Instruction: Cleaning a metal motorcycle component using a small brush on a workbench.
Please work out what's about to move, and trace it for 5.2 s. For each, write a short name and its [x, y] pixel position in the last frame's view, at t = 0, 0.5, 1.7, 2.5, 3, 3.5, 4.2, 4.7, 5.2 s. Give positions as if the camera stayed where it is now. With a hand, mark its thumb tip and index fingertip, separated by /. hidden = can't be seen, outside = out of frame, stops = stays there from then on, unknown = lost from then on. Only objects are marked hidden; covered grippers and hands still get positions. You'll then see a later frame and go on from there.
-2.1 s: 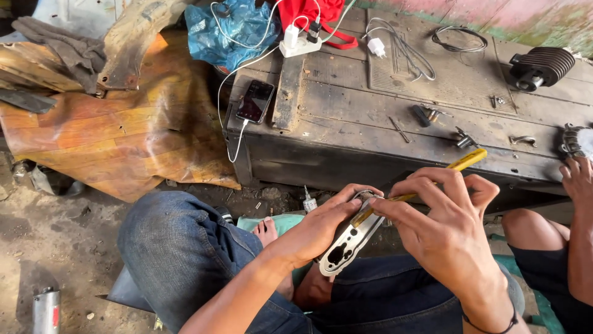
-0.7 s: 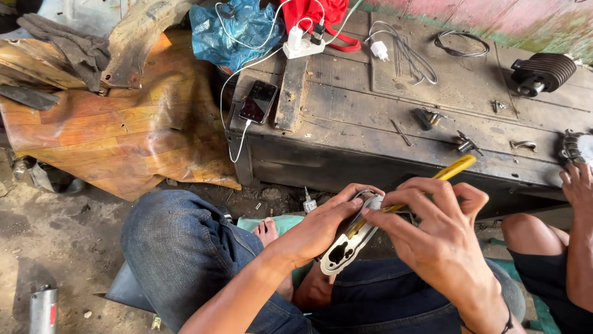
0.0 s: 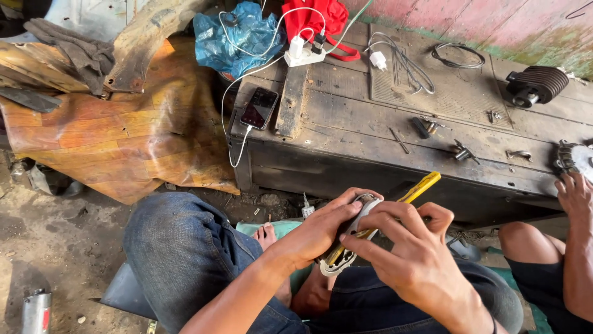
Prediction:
yellow-handled small brush: [384, 218] [397, 212] [378, 224] [388, 219] [403, 205] [392, 211] [404, 207] [415, 198] [374, 228]
right hand: [378, 237]/[346, 239] [373, 227]/[355, 227] [375, 246]/[342, 243] [372, 239]/[346, 236] [378, 218]/[364, 221] [382, 224]/[351, 230] [385, 224]/[361, 228] [393, 209]/[369, 215] [356, 259]/[335, 247]

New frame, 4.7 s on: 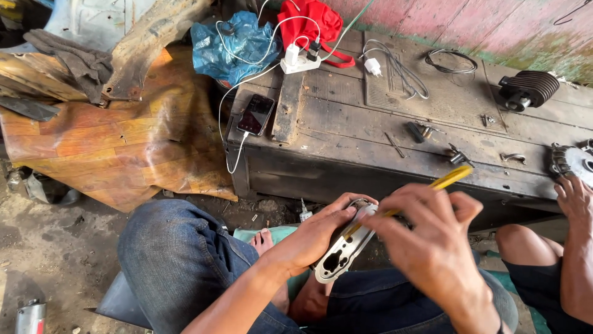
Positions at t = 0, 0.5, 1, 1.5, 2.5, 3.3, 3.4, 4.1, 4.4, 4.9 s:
yellow-handled small brush: [407, 201] [367, 231] [388, 218] [405, 205] [383, 221] [391, 209] [378, 221] [385, 215] [388, 214] [369, 233]
right hand: [386, 212]/[362, 218] [350, 261]/[330, 250] [367, 232]/[347, 233] [387, 214]/[363, 221] [365, 238]/[343, 236] [370, 220]/[355, 225] [362, 244]/[339, 240] [376, 230]/[347, 233] [377, 226]/[350, 234] [349, 260]/[332, 253]

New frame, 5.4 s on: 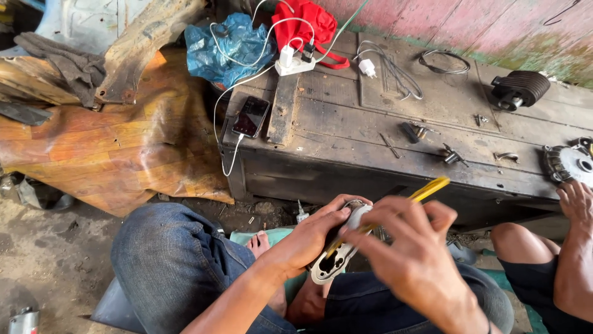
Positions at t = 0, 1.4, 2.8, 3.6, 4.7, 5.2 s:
yellow-handled small brush: [385, 217] [378, 222] [368, 230] [386, 214] [401, 204] [388, 212]
right hand: [363, 232]/[346, 233] [373, 239]/[338, 238] [355, 249]/[332, 251] [370, 227]/[344, 232] [382, 211]/[362, 217] [388, 227]/[352, 228]

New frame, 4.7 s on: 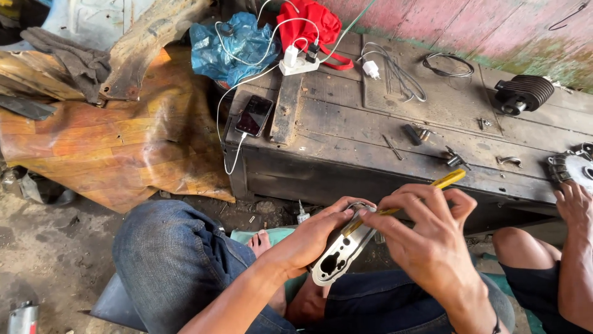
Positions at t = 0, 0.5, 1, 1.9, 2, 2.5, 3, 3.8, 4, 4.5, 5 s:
oval silver metal engine part: [344, 245] [343, 249] [343, 247] [334, 232] [334, 236] [339, 235] [346, 172] [318, 174] [318, 175] [323, 186] [329, 192]
yellow-handled small brush: [403, 203] [390, 212] [383, 220] [474, 180] [473, 182] [470, 183] [473, 184] [461, 181] [459, 181] [455, 181] [448, 185]
left hand: [354, 208]/[374, 210] [355, 213]/[373, 210] [355, 209]/[375, 202] [318, 190]/[353, 166] [319, 193]/[355, 168] [317, 203]/[342, 159] [331, 134]/[351, 95] [313, 174]/[317, 115] [314, 177]/[320, 117] [320, 148]/[342, 133] [330, 155]/[350, 145]
right hand: [384, 211]/[364, 216] [390, 226]/[355, 227] [363, 230]/[348, 236] [438, 165]/[437, 165] [436, 168]/[437, 166] [433, 171]/[432, 166] [437, 172]/[433, 169] [424, 171]/[420, 167] [422, 171]/[418, 169] [418, 172]/[415, 170] [409, 179]/[406, 173]

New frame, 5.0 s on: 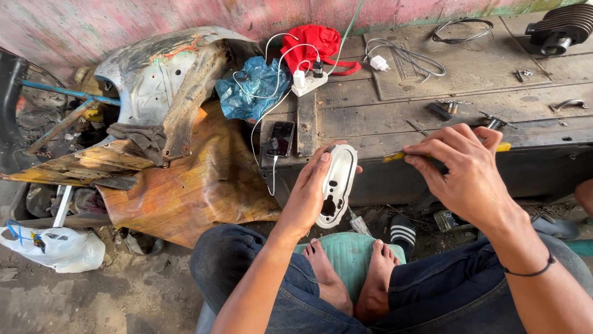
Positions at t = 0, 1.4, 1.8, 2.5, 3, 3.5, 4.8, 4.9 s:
oval silver metal engine part: [336, 186] [365, 204] [366, 208] [370, 223] [373, 235] stops
yellow-handled small brush: [447, 152] [419, 166] [402, 178] [406, 173] [398, 199] [382, 208] [396, 189] [400, 186]
left hand: [327, 155]/[347, 142] [357, 184]/[372, 157] [357, 187]/[374, 163] [360, 202]/[373, 190] [367, 212]/[381, 202] [364, 211]/[376, 204] stops
right hand: [409, 157]/[405, 153] [388, 170]/[387, 165] [375, 186]/[372, 180] [382, 187]/[369, 191] [376, 213]/[366, 216] [368, 220]/[352, 227] [384, 202]/[366, 209] [383, 201]/[370, 206]

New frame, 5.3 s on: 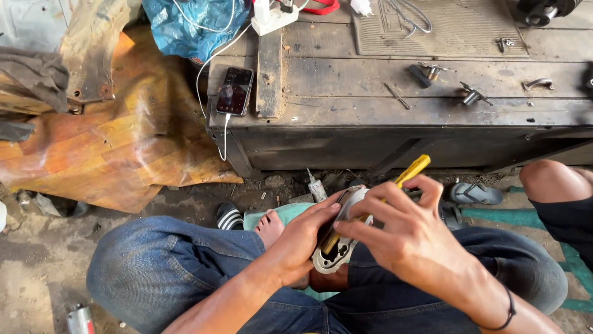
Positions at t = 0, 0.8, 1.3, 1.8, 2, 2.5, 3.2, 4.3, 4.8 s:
yellow-handled small brush: [375, 204] [378, 203] [393, 189] [388, 190] [373, 205] [385, 193] [385, 192] [384, 194] [373, 206]
right hand: [368, 219]/[339, 227] [358, 220]/[342, 226] [356, 209]/[349, 207] [358, 209]/[344, 213] [341, 226]/[334, 226] [353, 212]/[342, 219] [358, 208]/[343, 216] [356, 211]/[342, 219] [346, 223]/[333, 227]

